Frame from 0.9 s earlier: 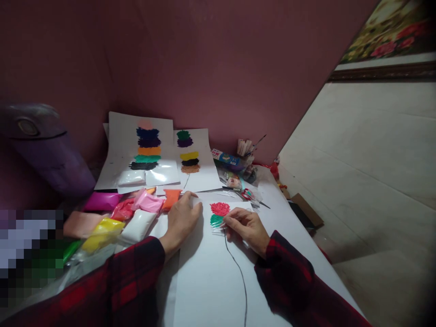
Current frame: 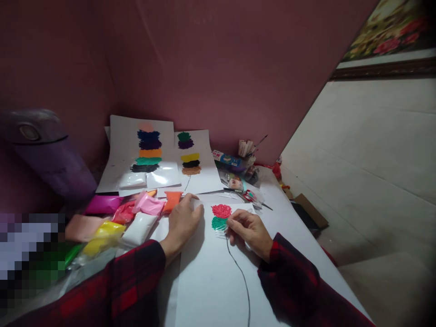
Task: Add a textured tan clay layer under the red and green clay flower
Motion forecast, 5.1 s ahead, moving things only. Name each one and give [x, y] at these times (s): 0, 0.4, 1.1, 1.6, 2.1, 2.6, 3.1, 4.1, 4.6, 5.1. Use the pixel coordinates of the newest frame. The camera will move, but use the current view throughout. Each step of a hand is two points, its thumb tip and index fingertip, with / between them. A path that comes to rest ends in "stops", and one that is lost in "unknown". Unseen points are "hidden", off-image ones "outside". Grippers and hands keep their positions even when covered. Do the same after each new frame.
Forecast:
clear plastic fork-like texturing tool: [224, 233] [225, 233] [242, 226] [240, 224] [237, 223] stops
right hand: [227, 220]/[230, 227] [230, 216]/[232, 223] [245, 201]/[246, 210] [243, 204]/[243, 214] [235, 212]/[241, 215] stops

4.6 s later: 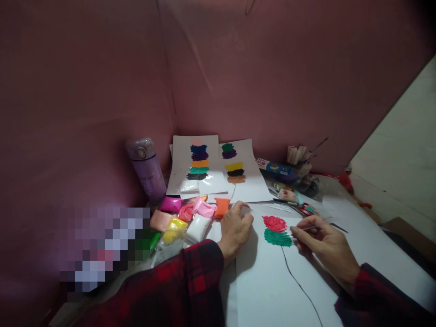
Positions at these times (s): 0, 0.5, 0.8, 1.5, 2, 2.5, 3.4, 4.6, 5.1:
right hand: [290, 228]/[300, 229] [289, 227]/[299, 229] [290, 229]/[299, 230] [293, 226]/[301, 231] [290, 228]/[298, 232] [292, 228]/[300, 233] [294, 233]/[298, 234] [301, 230]/[305, 231] [299, 232]/[301, 232]

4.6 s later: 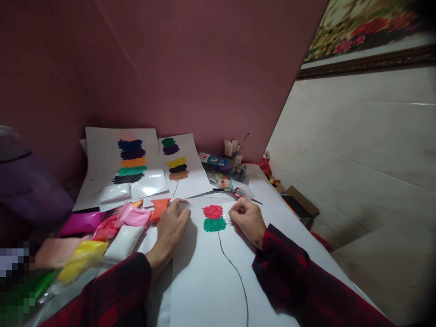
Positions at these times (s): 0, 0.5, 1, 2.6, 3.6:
clear plastic fork-like texturing tool: [231, 219] [229, 219] [230, 218] [240, 209] [238, 212]
left hand: [185, 212]/[189, 205] [185, 212]/[189, 205] [184, 212]/[188, 205] [189, 215]/[198, 204] outside/[279, 312]
right hand: [231, 212]/[234, 212] [230, 215]/[231, 214] [230, 214]/[232, 213] [234, 199]/[237, 204] [235, 198]/[236, 206]

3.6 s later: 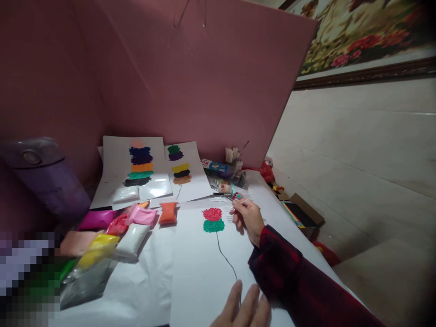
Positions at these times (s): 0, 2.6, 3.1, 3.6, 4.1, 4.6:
small clear plastic clay wrapper: [243, 196] [243, 196] [241, 195] [240, 200] [223, 224] [226, 233]
small lump of green clay: [238, 196] [238, 196] [237, 197] [234, 202] [215, 230] [219, 233]
right hand: [233, 201]/[234, 209] [245, 194]/[246, 194] [244, 194]/[245, 193] [245, 193]/[247, 189] [228, 218]/[233, 212] [229, 216]/[229, 211]

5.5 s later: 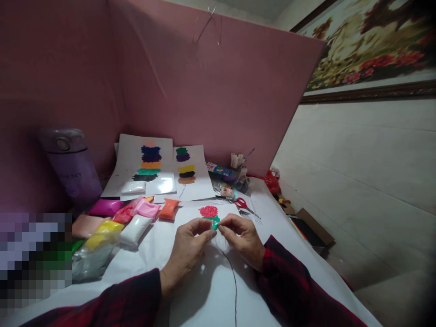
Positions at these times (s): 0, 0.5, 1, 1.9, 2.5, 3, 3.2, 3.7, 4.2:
small clear plastic clay wrapper: [219, 228] [222, 229] [254, 198] hidden hidden hidden hidden hidden [250, 202]
small lump of green clay: [215, 226] [206, 222] [213, 230] [212, 227] [204, 217] [201, 214] [202, 218] [200, 215] [210, 221]
left hand: [216, 229]/[214, 227] [208, 219]/[206, 225] [217, 231]/[212, 233] [214, 226]/[211, 239] [208, 216]/[203, 215] [207, 215]/[205, 212] [209, 219]/[204, 215] [202, 210]/[203, 221] [212, 219]/[207, 224]
right hand: [220, 227]/[218, 230] [226, 220]/[225, 226] [259, 195]/[259, 194] [252, 199]/[248, 198] [244, 203]/[241, 203] [243, 204]/[239, 204] [243, 204]/[238, 204] [242, 204]/[238, 205] [217, 208]/[211, 211]

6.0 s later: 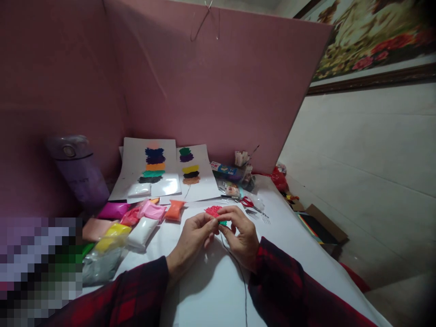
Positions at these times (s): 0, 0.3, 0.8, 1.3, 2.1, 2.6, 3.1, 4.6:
small lump of green clay: [219, 223] [220, 223] [218, 222] [221, 224] [217, 224] [233, 204] hidden hidden
left hand: [218, 218]/[216, 228] [217, 218]/[215, 228] [217, 217]/[217, 230] [220, 220]/[216, 230] [216, 218]/[215, 230] [216, 215]/[216, 226] [223, 229]/[217, 235] [221, 222]/[221, 238]
right hand: [220, 224]/[217, 222] [220, 223]/[217, 222] [221, 226]/[217, 222] [220, 227]/[216, 222] [219, 226]/[217, 224] [242, 210]/[238, 207] unknown

